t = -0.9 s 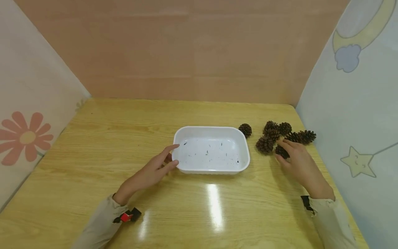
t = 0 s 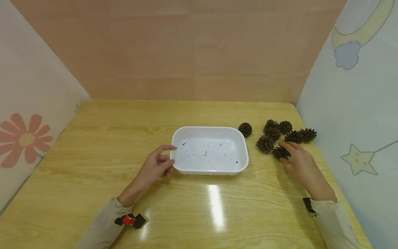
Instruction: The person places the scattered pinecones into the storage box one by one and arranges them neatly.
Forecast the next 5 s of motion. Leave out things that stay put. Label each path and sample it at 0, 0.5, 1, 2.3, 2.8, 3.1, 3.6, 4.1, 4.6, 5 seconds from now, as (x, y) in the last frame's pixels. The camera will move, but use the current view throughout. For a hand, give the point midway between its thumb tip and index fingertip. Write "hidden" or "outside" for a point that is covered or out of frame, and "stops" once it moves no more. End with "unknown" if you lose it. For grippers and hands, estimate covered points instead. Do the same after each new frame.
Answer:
dark brown pinecone: (281, 153) (280, 153) (278, 150) (251, 136) (246, 130) (241, 130) (237, 133) (231, 138) (229, 142) (227, 144)
right hand: (285, 152) (284, 154) (281, 152) (255, 137) (250, 131) (244, 130) (240, 133) (233, 139) (231, 141) (229, 144)

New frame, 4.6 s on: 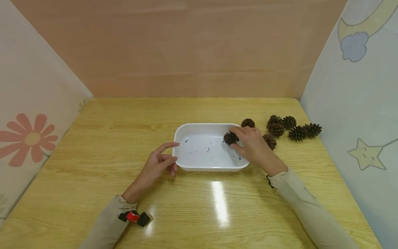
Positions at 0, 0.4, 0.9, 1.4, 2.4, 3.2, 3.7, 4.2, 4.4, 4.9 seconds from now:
large round pinecone: (269, 142) (269, 142) (269, 142) (268, 142) (266, 143) (268, 149) (268, 149) (269, 149) (268, 149) (263, 147)
right hand: (234, 138) (232, 141) (233, 141) (246, 142) (268, 146) (271, 148) (272, 149) (273, 148) (273, 148) (268, 147)

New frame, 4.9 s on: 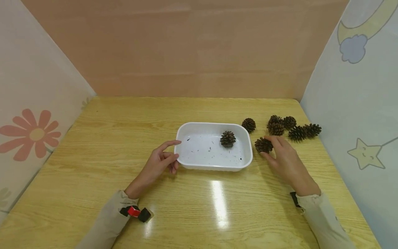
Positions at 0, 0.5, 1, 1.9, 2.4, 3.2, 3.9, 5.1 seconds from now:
large round pinecone: (264, 145) (262, 142) (259, 142) (244, 144) (234, 149) (230, 153) (231, 155) (231, 156)
right hand: (268, 146) (267, 145) (263, 144) (247, 146) (237, 151) (233, 155) (235, 155) (251, 140)

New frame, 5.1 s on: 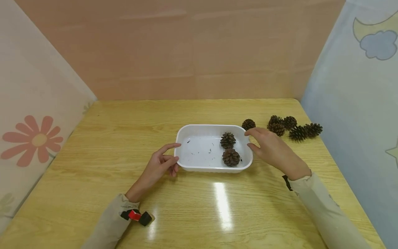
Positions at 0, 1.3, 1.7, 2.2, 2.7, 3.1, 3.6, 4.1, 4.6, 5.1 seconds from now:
spiky tapered pinecone: (277, 129) (274, 129) (275, 130) (275, 132) (273, 131) (270, 130) (265, 129) (258, 128) (248, 130) (237, 136)
right hand: (251, 141) (276, 130) (278, 131) (277, 133) (275, 131) (271, 130) (266, 129) (258, 130) (248, 131) (236, 138)

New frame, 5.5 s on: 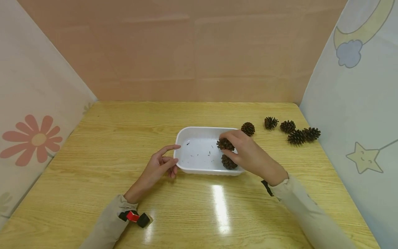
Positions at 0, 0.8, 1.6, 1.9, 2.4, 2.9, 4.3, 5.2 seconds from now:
spiky tapered pinecone: (225, 145) (214, 151) (214, 156) (214, 156) (215, 158) (214, 154) stops
right hand: (224, 146) (213, 153) (212, 159) (212, 160) (212, 161) (215, 155) (238, 131) (247, 122)

